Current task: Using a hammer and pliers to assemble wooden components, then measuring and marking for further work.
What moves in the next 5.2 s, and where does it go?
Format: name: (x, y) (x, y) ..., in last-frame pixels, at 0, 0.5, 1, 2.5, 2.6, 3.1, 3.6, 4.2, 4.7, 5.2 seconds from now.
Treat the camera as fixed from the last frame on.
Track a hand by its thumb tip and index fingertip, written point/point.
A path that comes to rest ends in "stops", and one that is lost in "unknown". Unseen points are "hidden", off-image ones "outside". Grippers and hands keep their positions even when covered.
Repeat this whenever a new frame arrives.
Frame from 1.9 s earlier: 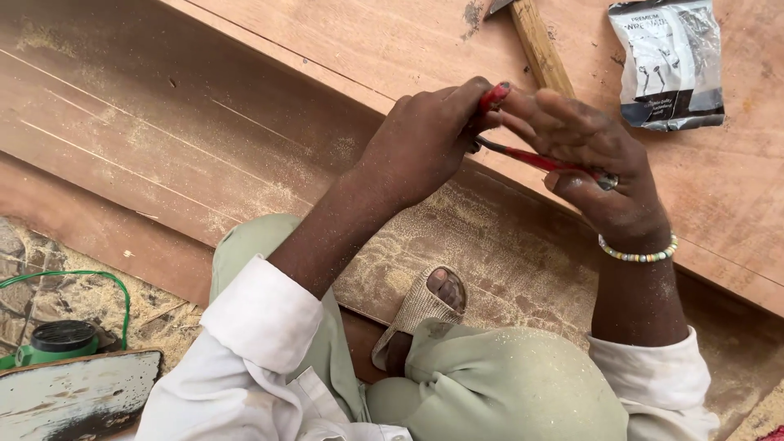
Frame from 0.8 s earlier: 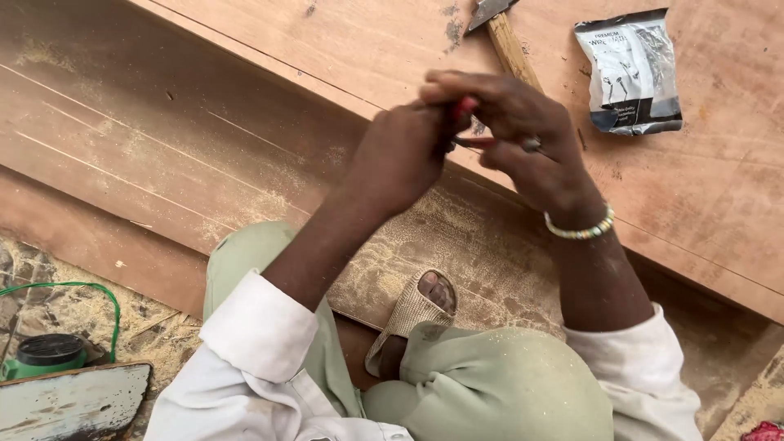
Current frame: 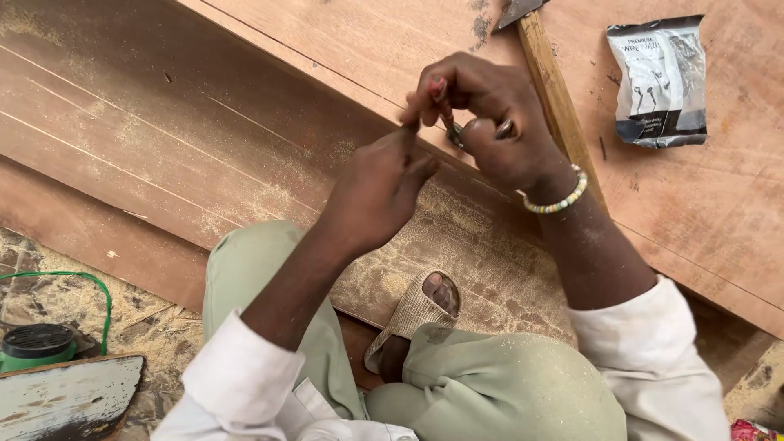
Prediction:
red-handled pincers: (453, 123) (481, 68) (518, 177) (438, 415) stops
wooden-handled hammer: (554, 96) (554, 96) (554, 96) (554, 96) (508, 155) (443, 288) (452, 351) (518, 343) (538, 327) (489, 282)
left hand: (431, 160)/(420, 133) (381, 244)/(383, 231) (312, 306)/(323, 293) (490, 227)/(472, 210) (548, 238)/(544, 227) unknown
right hand: (475, 128)/(441, 100) outside (572, 182)/(591, 121) (524, 297)/(555, 284) (516, 262)/(560, 244) (431, 371)/(452, 347) (417, 415)/(444, 395) (458, 387)/(462, 374) (483, 387)/(495, 360) (458, 357)/(495, 325)

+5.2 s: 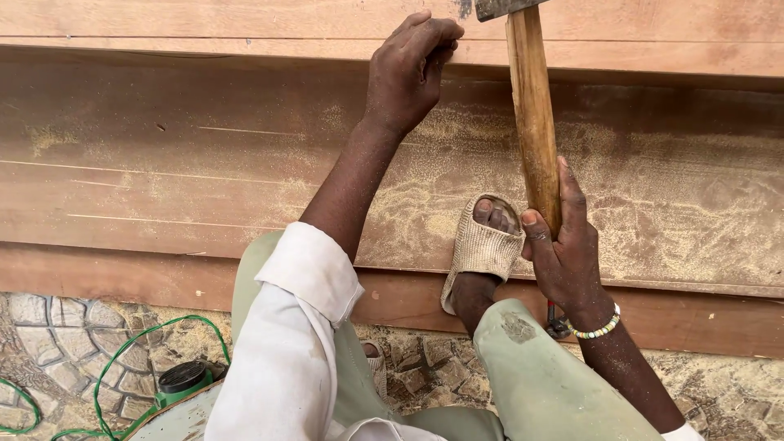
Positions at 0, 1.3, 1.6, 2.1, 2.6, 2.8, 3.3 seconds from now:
wooden-handled hammer: (532, 116) (545, 125) (508, 138) (648, 114) outside (489, 142) (503, 167)
left hand: (448, 43)/(457, 28) (438, 58)/(434, 55) (436, 56)/(433, 49) (432, 55)/(431, 43) (432, 55)/(430, 25) (407, 40)/(428, 9) (407, 59)/outside
right hand: (525, 214)/(561, 163) (541, 230)/(587, 180) (519, 222)/(552, 172) (563, 225)/(598, 197) (551, 212)/(609, 165) (514, 221)/(545, 170) (519, 216)/(542, 206)

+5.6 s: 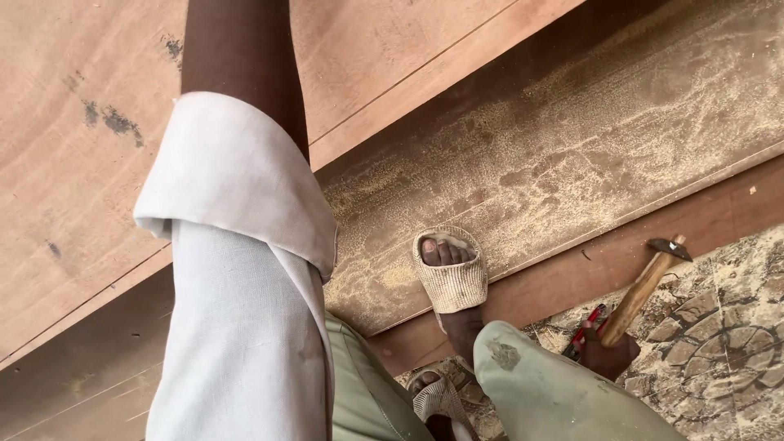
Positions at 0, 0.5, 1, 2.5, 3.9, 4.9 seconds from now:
wooden-handled hammer: (637, 296) (650, 262) (612, 265) (494, 143) (761, 133) (497, 148)
right hand: (585, 333)/(605, 338) (589, 275)/(614, 272) (565, 281)/(576, 284) (509, 240)/(541, 185) (560, 234)/(638, 189) (522, 237)/(568, 175)

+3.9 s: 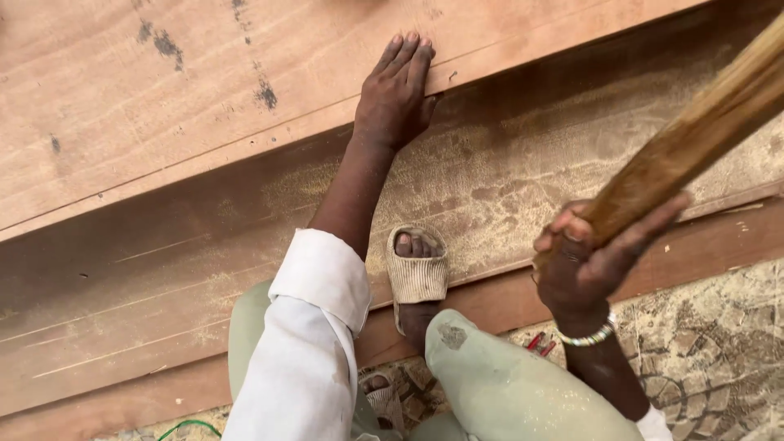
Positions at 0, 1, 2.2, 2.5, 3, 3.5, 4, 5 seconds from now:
wooden-handled hammer: (692, 141) (502, 145) (511, 184) (659, 158) (601, 155) (562, 177) (583, 178) (584, 154)
left hand: (435, 92)/(427, 46) (440, 104)/(424, 44) (434, 82)/(421, 25) outside outside outside outside (518, 231)/(519, 231)
right hand: (546, 217)/(608, 181) (514, 222)/(556, 170) (510, 264)/(537, 220) (615, 251)/(651, 211) (588, 209)/(593, 181) (555, 222)/(554, 200) (571, 218)/(568, 196) (544, 237)/(572, 192)

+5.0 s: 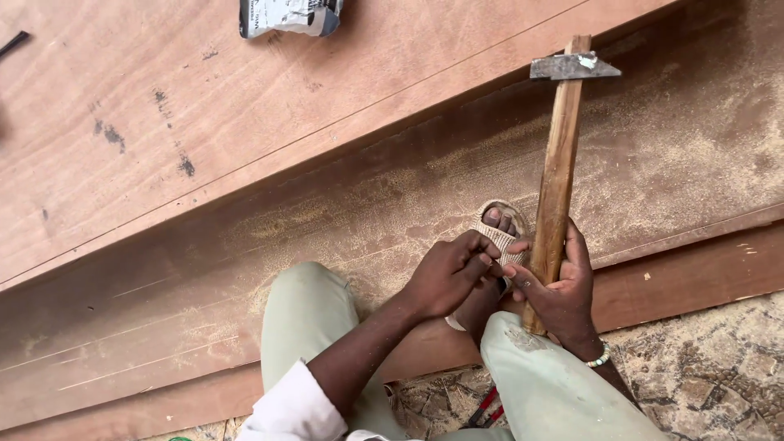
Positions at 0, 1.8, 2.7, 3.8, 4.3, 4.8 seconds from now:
wooden-handled hammer: (557, 172) (593, 180) (560, 142) (566, 139) (549, 120) (560, 130)
small metal nail: (500, 263) hidden hidden (512, 56) stops
right hand: (513, 263)/(549, 212) (541, 246)/(580, 202) (541, 213)/(575, 170) (544, 207)/(594, 161) (549, 199)/(604, 156) (552, 195)/(603, 146)

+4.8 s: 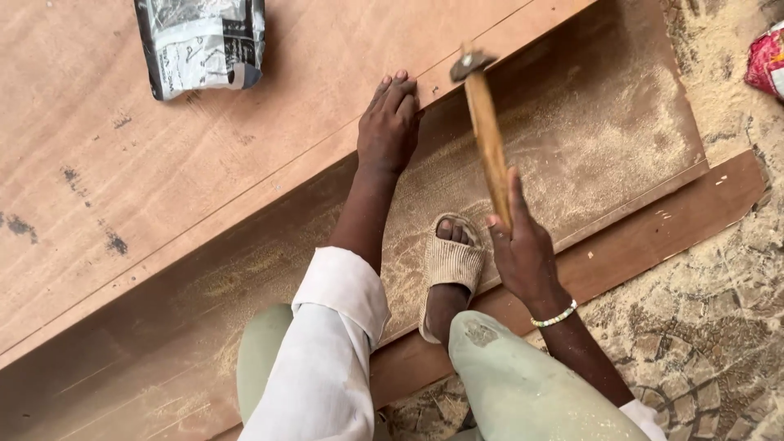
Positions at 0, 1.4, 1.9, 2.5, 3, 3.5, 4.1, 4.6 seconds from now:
wooden-handled hammer: (489, 145) (559, 77) (472, 153) (464, 152) (468, 166) (458, 156) (576, 81) (529, 71)
black and white plastic nail packet: (202, 43) (202, 43) (202, 43) (170, 15) outside outside (236, 41) (236, 41)
left hand: (417, 93)/(414, 84) (410, 102)/(408, 87) (402, 103)/(393, 77) (215, 60)/(222, 62) outside outside (417, 336)/(427, 327) (455, 121)/(458, 103)
right hand: (495, 205)/(528, 154) (540, 186)/(593, 133) (482, 211)/(501, 200) (466, 216)/(486, 204) (467, 227)/(486, 209) (461, 217)/(479, 200) (547, 159)/(565, 146) (520, 144)/(545, 133)

